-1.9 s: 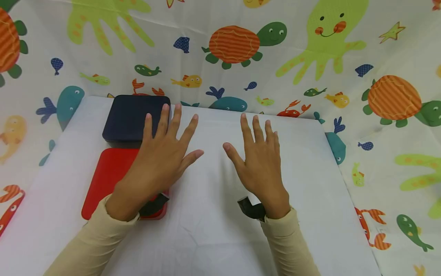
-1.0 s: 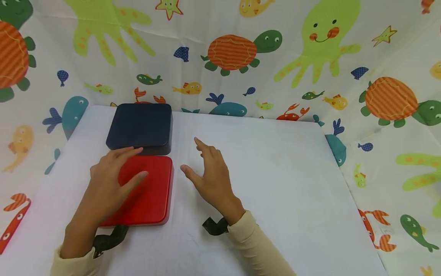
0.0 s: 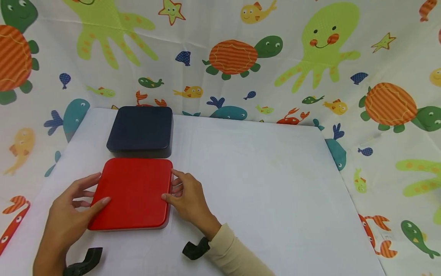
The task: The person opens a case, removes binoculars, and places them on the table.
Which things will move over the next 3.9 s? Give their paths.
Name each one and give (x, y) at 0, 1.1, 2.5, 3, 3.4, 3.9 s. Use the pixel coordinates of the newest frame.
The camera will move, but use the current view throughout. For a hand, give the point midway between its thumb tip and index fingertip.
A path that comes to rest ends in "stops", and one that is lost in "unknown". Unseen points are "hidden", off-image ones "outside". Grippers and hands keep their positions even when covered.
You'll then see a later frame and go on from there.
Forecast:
red square lid: (132, 192) (182, 185) (228, 198) (228, 200) stops
left hand: (99, 185) (148, 180) (203, 196) (206, 197) (187, 190) (125, 193)
right hand: (161, 183) (212, 177) (249, 192) (244, 189) (214, 180) (172, 190)

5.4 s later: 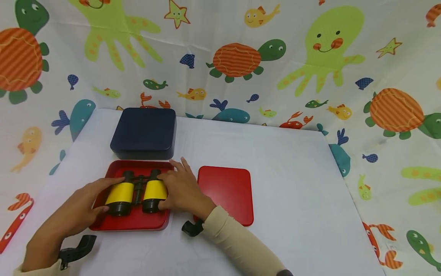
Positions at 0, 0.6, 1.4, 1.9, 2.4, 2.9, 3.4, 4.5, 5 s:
yellow and black binoculars: (138, 192) (137, 187) (208, 187) (245, 191) (269, 191) (284, 193) (290, 194) stops
left hand: (112, 198) (108, 193) (184, 192) (224, 191) (251, 190) (267, 191) (274, 191) (210, 150) (159, 128)
right hand: (154, 191) (156, 186) (227, 190) (262, 195) (284, 196) (300, 198) (306, 198) (234, 151) (188, 137)

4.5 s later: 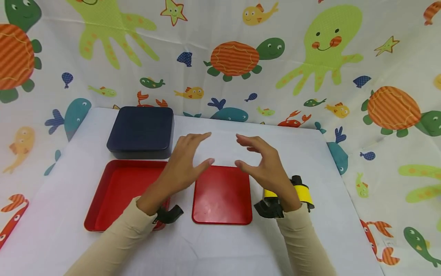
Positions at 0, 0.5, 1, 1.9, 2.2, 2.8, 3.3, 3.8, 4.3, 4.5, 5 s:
dark blue square lid: (141, 128) (141, 128) (141, 128) (143, 127) (143, 127) (142, 124) (165, 121) (197, 125) (215, 132) (217, 135) (215, 140)
left hand: (208, 149) (156, 128) (123, 123) (114, 126) (114, 126) (113, 124) (137, 121) (172, 125) (191, 132) (194, 134) (192, 140)
right hand: (233, 150) (186, 136) (163, 131) (161, 133) (162, 134) (164, 132) (187, 130) (217, 135) (233, 142) (234, 145) (232, 148)

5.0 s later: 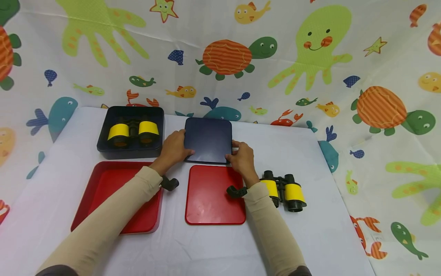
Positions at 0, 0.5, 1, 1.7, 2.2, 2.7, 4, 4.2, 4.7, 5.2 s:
yellow and black binoculars: (134, 131) (134, 131) (134, 131) (132, 131) (132, 132) (134, 133) (166, 125) (183, 129) (220, 140) (247, 144)
left hand: (184, 140) (186, 142) (169, 131) (112, 126) (113, 129) (109, 133) (142, 126) (160, 129) (202, 137) (231, 141)
right hand: (225, 148) (224, 147) (198, 131) (146, 126) (141, 126) (145, 130) (181, 126) (197, 130) (235, 141) (261, 146)

